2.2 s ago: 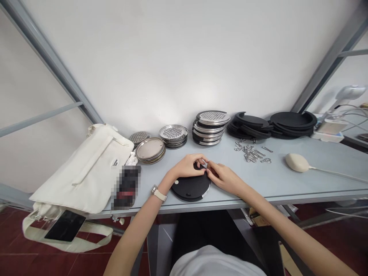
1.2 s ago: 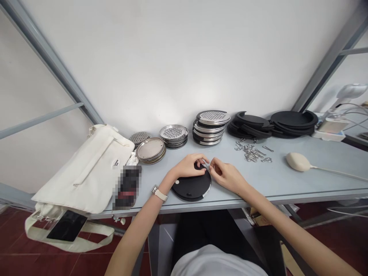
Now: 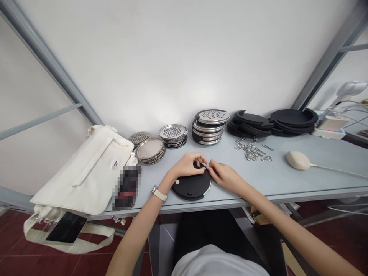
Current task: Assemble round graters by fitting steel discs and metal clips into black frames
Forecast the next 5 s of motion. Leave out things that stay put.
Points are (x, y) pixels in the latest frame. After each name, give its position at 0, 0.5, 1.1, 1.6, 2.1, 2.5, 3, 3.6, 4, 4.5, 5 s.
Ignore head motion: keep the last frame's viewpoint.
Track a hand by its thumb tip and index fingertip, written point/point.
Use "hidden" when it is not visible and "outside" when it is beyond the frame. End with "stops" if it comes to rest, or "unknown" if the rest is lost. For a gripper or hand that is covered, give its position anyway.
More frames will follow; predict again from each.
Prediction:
left hand: (204, 169)/(207, 164) (204, 169)/(208, 164) (204, 168)/(206, 163) (203, 168)/(206, 164) (203, 163)/(205, 164) (203, 161)/(204, 163) (205, 162)/(204, 164) (206, 167)/(207, 165) stops
right hand: (209, 168)/(211, 172) (211, 165)/(212, 169) (208, 167)/(204, 166) (209, 167)/(207, 168) (209, 167)/(208, 170) stops

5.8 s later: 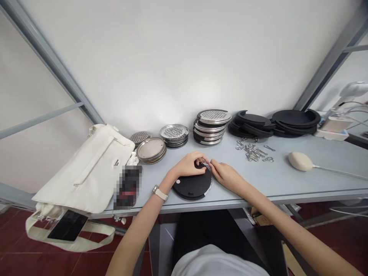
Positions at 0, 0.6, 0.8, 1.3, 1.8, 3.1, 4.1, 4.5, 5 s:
left hand: (205, 168)/(209, 164) (204, 169)/(208, 164) (204, 168)/(208, 164) (204, 169)/(209, 164) (205, 169)/(209, 164) (205, 169)/(209, 164) (121, 176)/(131, 169) (124, 175)/(134, 168) (122, 177)/(131, 172)

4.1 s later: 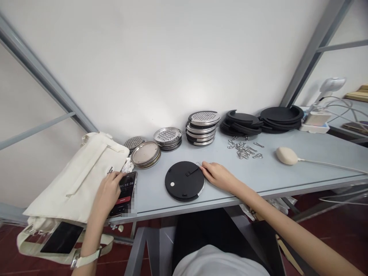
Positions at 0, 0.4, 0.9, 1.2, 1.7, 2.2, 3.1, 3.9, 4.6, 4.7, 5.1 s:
left hand: (116, 184)/(126, 175) (119, 182)/(129, 174) (117, 184)/(126, 178) (118, 185)/(128, 179) (118, 183)/(125, 175) (194, 168)/(199, 165) (197, 170)/(197, 165) stops

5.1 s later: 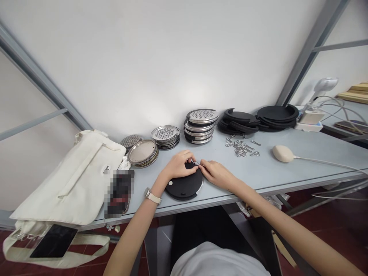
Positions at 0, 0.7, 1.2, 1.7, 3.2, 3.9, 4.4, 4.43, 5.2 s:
right hand: (201, 167)/(203, 171) (200, 167)/(202, 171) (200, 167)/(203, 171) (200, 167)/(203, 171) (152, 204)/(156, 199) (162, 181)/(159, 181) (144, 206)/(143, 202) (143, 207)/(143, 203) (137, 217)/(135, 203)

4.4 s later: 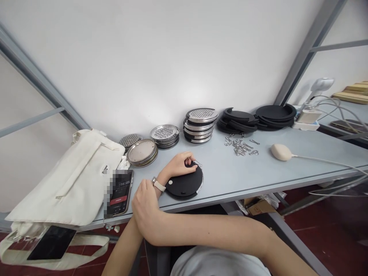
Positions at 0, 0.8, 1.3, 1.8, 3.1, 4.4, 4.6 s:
right hand: (143, 206)/(143, 202) (137, 216)/(135, 202) (137, 219)/(137, 205) (136, 213)/(140, 206) (136, 213)/(136, 213) unknown

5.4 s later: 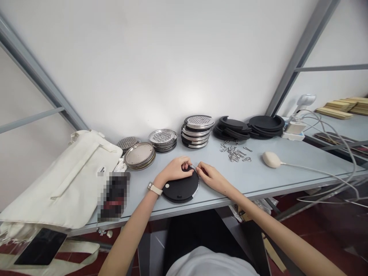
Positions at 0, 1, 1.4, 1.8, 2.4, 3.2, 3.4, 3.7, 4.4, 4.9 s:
left hand: (191, 172)/(190, 168) (192, 173)/(192, 167) (192, 172)/(197, 161) (192, 171)/(196, 166) stops

